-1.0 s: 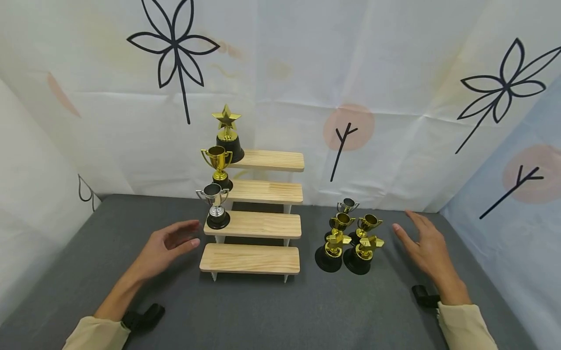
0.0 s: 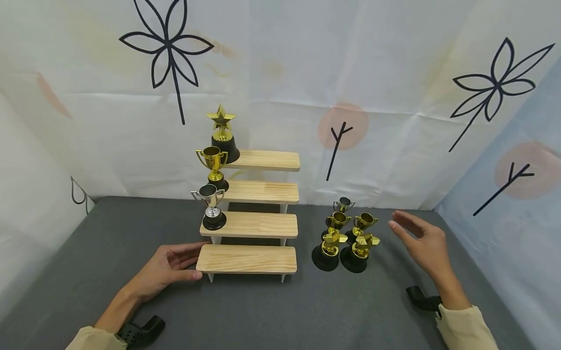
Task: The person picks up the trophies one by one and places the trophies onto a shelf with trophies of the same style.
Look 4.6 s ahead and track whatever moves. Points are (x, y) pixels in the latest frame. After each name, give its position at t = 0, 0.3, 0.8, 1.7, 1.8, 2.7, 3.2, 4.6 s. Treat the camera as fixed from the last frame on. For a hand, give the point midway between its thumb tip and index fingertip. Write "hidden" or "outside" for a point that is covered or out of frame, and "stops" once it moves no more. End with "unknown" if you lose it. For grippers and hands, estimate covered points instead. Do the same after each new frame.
gold star trophy with black base: (359, 252) (359, 252) (359, 252) (360, 252) (360, 252) (369, 245) (383, 235) (342, 169)
right hand: (393, 220) (384, 230) (369, 246) (355, 254) (355, 254) (365, 248) (376, 236) (337, 169)

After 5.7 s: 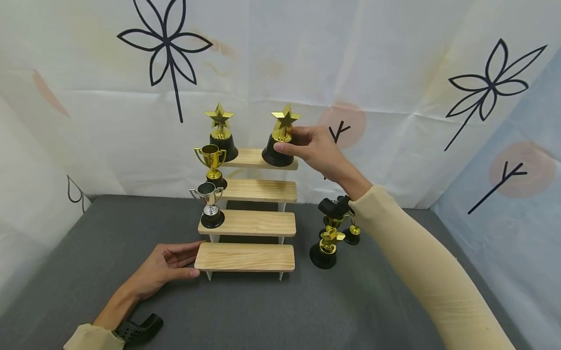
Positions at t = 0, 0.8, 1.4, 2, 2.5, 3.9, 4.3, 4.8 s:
gold star trophy with black base: (281, 137) (262, 139) (258, 139) stops
right hand: (275, 139) (255, 142) (250, 143) (248, 140) (256, 139) (326, 185) (339, 209) (335, 233)

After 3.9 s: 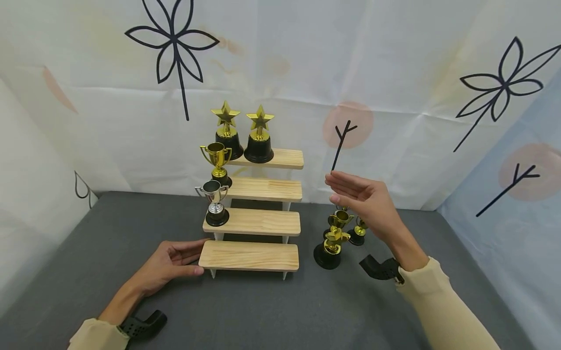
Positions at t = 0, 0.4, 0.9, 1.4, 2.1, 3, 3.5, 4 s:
right hand: (331, 185) (345, 209) (340, 233) (333, 241) (329, 251) stops

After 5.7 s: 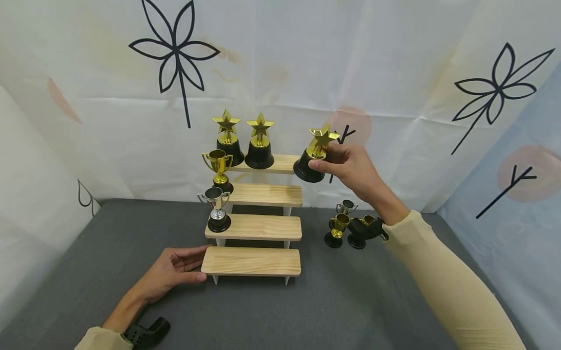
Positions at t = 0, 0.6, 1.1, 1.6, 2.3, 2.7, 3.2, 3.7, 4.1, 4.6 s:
gold star trophy with black base: (316, 154) (297, 144) (293, 147) stops
right hand: (310, 158) (292, 145) (287, 148) (286, 146) (296, 147) (312, 154) (333, 174) (353, 195) (363, 210) (381, 208)

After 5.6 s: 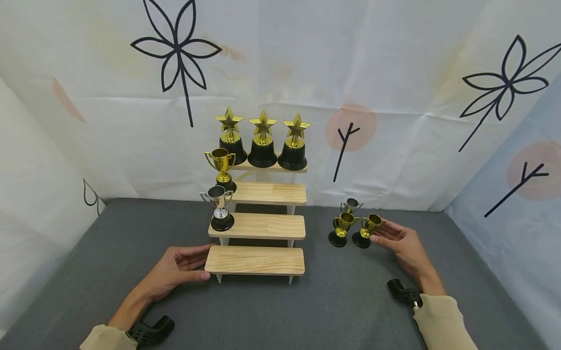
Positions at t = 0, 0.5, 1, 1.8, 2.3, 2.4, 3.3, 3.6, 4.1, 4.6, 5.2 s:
gold cup trophy with black base: (367, 229) (367, 229) (367, 229) (369, 230) (374, 226) (376, 225) (382, 212) (378, 212) (354, 208) (327, 190) (291, 175)
right hand: (373, 229) (368, 233) (362, 233) (361, 234) (367, 230) (369, 228) (373, 218) (369, 218) (344, 214) (317, 197) (282, 184)

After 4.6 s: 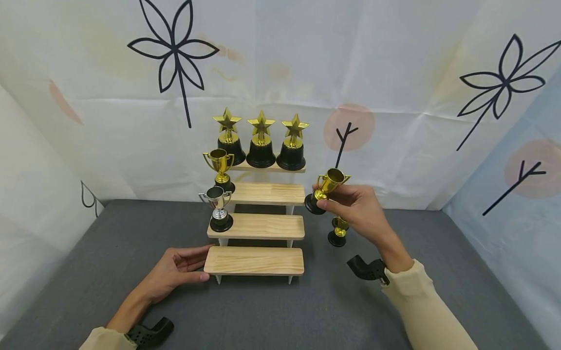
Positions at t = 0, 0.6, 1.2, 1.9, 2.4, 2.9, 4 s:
gold cup trophy with black base: (325, 190) (289, 175) (265, 174) (258, 175) stops
right hand: (316, 196) (281, 184) (259, 183) (252, 184) (251, 183) (253, 182) (291, 185)

